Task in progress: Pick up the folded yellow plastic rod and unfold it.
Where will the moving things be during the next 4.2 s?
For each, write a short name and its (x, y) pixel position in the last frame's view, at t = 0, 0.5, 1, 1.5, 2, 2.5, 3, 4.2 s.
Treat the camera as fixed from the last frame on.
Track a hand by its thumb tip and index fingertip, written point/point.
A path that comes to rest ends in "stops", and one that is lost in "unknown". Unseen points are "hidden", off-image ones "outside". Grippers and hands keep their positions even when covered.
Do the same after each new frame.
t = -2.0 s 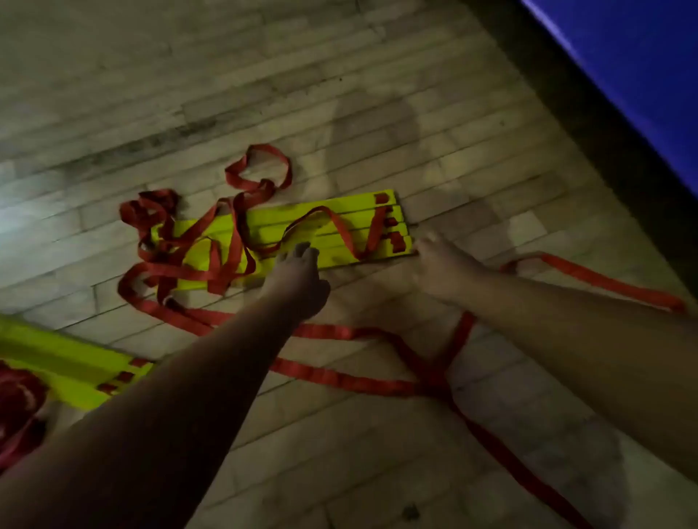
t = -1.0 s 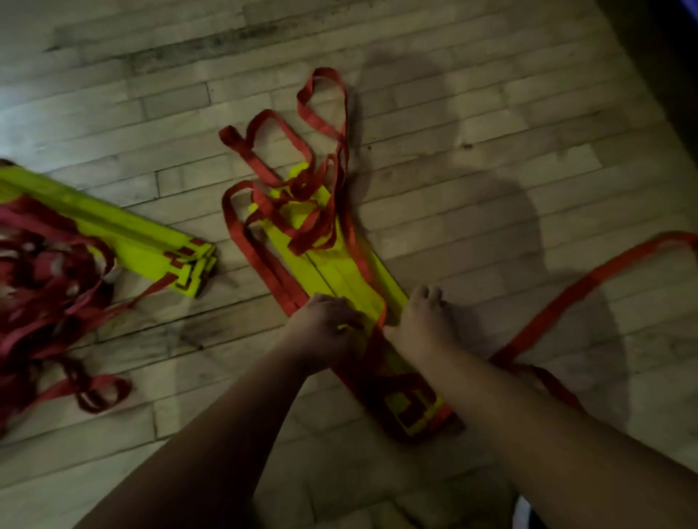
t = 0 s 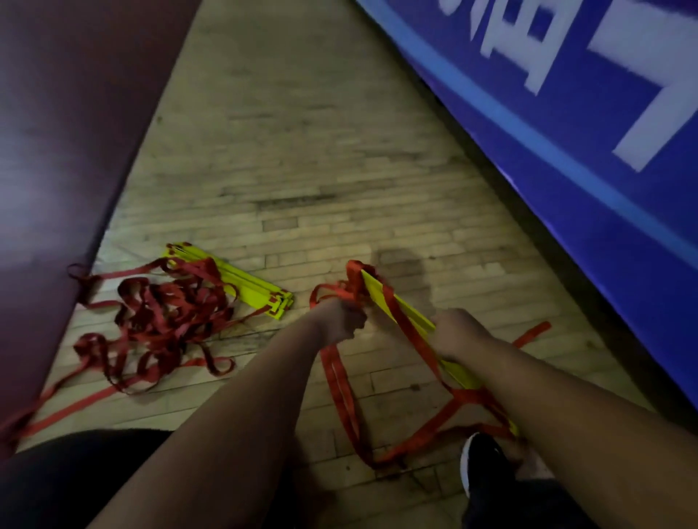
folded yellow plastic slats: (428, 340) (331, 352) (275, 355) (249, 317) (235, 251) (298, 282) (324, 309) (306, 376)
long red strap: (340, 327) (261, 373) (211, 402) (228, 372) (278, 354) (341, 310) (355, 365) (363, 491)
left hand: (359, 322)/(363, 321) (273, 254)/(266, 268) (229, 254)/(216, 289) (205, 273)/(207, 277) (229, 242)/(252, 237) (289, 254)/(296, 251) (313, 288)/(325, 277) (293, 383)/(294, 349)
right hand: (420, 338)/(426, 340) (358, 349)/(344, 345) (306, 349)/(299, 346) (270, 348)/(286, 348) (272, 322)/(279, 260) (330, 232)/(340, 245) (327, 245)/(334, 242) (290, 293)/(282, 279)

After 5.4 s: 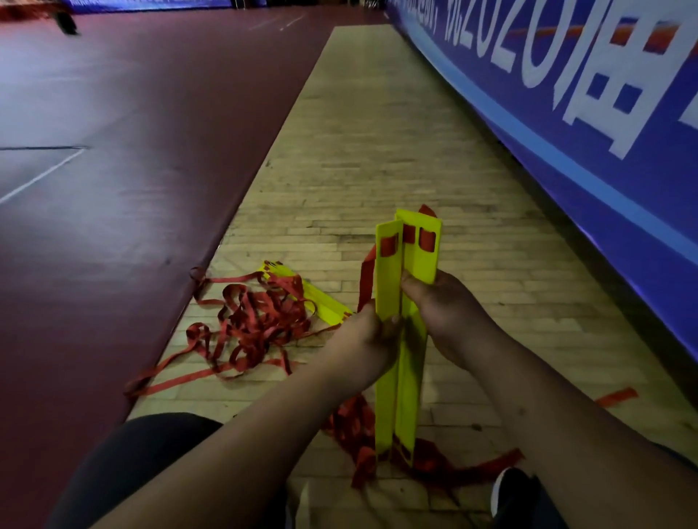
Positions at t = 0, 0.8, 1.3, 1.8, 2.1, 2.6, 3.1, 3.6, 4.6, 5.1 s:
folded yellow plastic slats: (401, 329) (406, 341) (416, 352) (398, 355) (396, 359) (399, 359) (416, 370) (420, 368) (439, 349) (442, 343)
left hand: (399, 320)/(392, 313) (422, 315)/(402, 326) (417, 317)/(418, 318) (398, 325)/(391, 329) (410, 335)/(403, 331) (397, 325)/(396, 323) (416, 350)/(412, 352) (421, 353)/(408, 361) (436, 415)/(419, 404) (385, 304)/(387, 310)
right hand: (402, 267)/(386, 279) (431, 234)/(405, 269) (425, 247)/(427, 280) (421, 268)/(416, 279) (408, 279)/(410, 278) (424, 279)/(419, 291) (409, 286)/(411, 305) (398, 303)/(397, 313) (441, 270)/(437, 270) (418, 283)/(416, 293)

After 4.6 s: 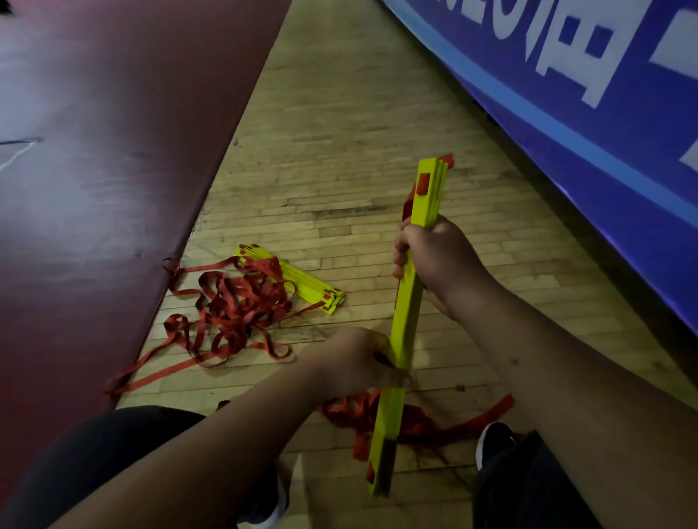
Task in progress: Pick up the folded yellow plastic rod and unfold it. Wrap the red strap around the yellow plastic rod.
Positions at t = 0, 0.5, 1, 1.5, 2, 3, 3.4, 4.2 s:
folded yellow plastic slats: (406, 316) (409, 309) (384, 320) (367, 306) (374, 298) (366, 299) (404, 284) (451, 260)
long red strap: (365, 414) (365, 414) (365, 414) (325, 400) (324, 401) (330, 398) (331, 396) (378, 416)
left hand: (408, 382)/(391, 373) (347, 276)/(350, 282) (346, 231)/(331, 193) (297, 198)/(270, 181) (268, 229)/(281, 231) (315, 208)/(312, 231) (338, 238)/(346, 259) (403, 391)/(417, 397)
right hand: (402, 234)/(397, 234) (381, 250)/(381, 261) (350, 291)/(354, 291) (340, 307)/(348, 314) (348, 309)/(365, 323) (345, 316)/(353, 319) (381, 281)/(381, 288) (426, 240)/(441, 241)

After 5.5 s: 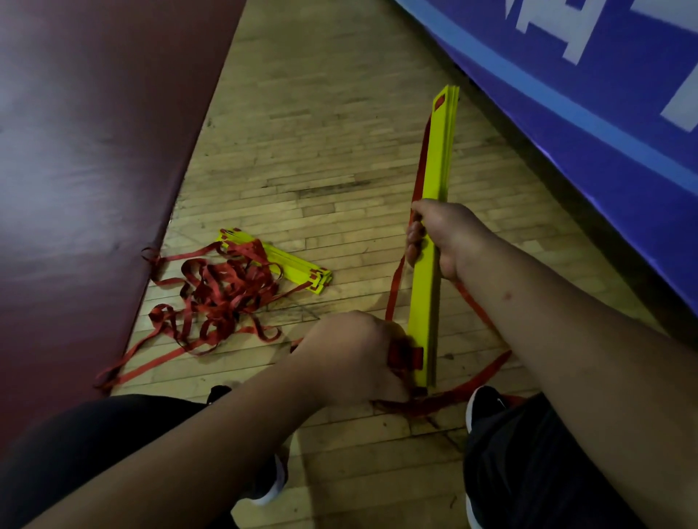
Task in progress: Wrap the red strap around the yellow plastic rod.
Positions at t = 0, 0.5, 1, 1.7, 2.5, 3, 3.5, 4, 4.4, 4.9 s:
folded yellow plastic slats: (430, 235) (437, 217) (428, 207) (368, 238) (358, 250) (354, 261) (348, 268) (352, 271) stops
long red strap: (404, 398) (366, 387) (346, 379) (315, 362) (310, 360) stops
left hand: (411, 387)/(398, 348) (403, 367)/(393, 357) (353, 313)/(335, 326) (226, 157)/(244, 165) (235, 159)/(241, 193) (240, 153)/(240, 180) (230, 153)/(236, 180) (235, 169)/(241, 205) (230, 164)/(242, 198) (236, 157)/(251, 196)
right hand: (410, 210)/(410, 217) (442, 160)/(419, 204) (418, 163)/(411, 212) (364, 256)/(371, 250) (352, 272)/(351, 251) (346, 281)/(354, 272) (337, 276)/(335, 276) (332, 276)/(339, 278) (342, 293)/(338, 279) (335, 298)/(336, 256)

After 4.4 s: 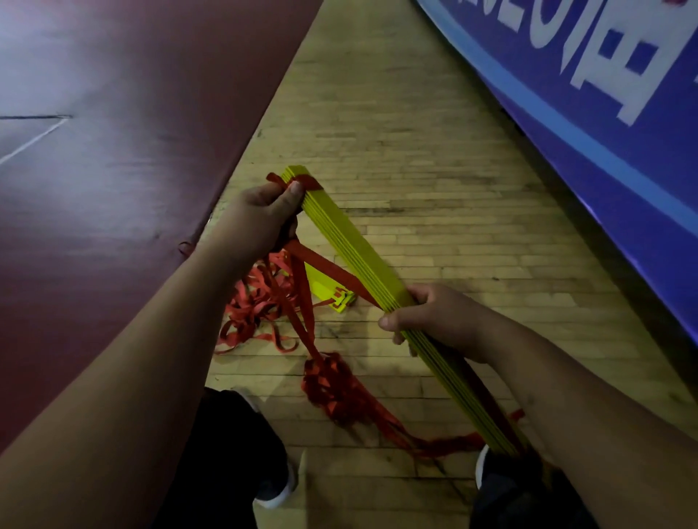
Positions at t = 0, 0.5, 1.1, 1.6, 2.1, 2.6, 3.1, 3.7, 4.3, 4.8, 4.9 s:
folded yellow plastic slats: (393, 299) (397, 299) (398, 302) (392, 293) (399, 294) (407, 316) (395, 319) (406, 317) (403, 318) (387, 315) (386, 316)
left hand: (296, 185)/(300, 216) (302, 179)/(309, 216) (307, 177)/(317, 216) (307, 174)/(322, 206) (305, 183)/(317, 221) (334, 205)/(316, 256) (339, 195)/(324, 243) (335, 211)/(340, 244) (335, 218)/(339, 250) (316, 201)/(325, 225) (313, 200)/(322, 227)
right hand: (382, 322)/(378, 307) (373, 325)/(378, 284) (385, 316)/(375, 313) (372, 295)/(372, 311) (379, 299)/(379, 289) (375, 315)/(387, 327) (367, 304)/(380, 334) (376, 326)/(381, 320) (366, 314)/(386, 322) (363, 307)/(359, 309) (359, 305)/(356, 305)

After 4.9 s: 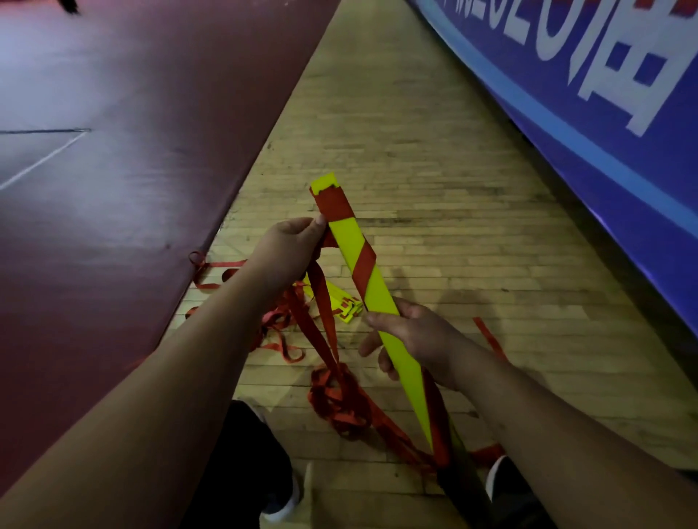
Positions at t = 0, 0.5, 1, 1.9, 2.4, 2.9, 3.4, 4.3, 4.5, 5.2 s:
folded yellow plastic slats: (393, 329) (363, 329) (354, 329) (355, 334) (360, 325) (350, 339) (337, 333) (358, 332) (355, 344) (339, 337)
long red strap: (340, 395) (334, 398) (319, 417) (307, 416) (312, 411) (309, 410) (304, 411) (314, 406) (312, 406) (302, 413)
left hand: (321, 214)/(329, 239) (295, 228)/(301, 258) (256, 219)/(263, 247) (257, 234)/(263, 266) (266, 231)/(281, 260) (283, 238)/(279, 276) (240, 206)/(273, 234) (272, 241)/(273, 281) (289, 245)/(271, 293) (246, 210)/(254, 253)
right hand: (366, 318)/(362, 318) (339, 319)/(341, 331) (315, 322)/(307, 341) (315, 341)/(330, 338) (319, 318)/(337, 321) (312, 331)/(339, 344) (309, 307)/(281, 355) (321, 327)/(336, 333) (314, 338)/(341, 330) (315, 316)/(289, 347)

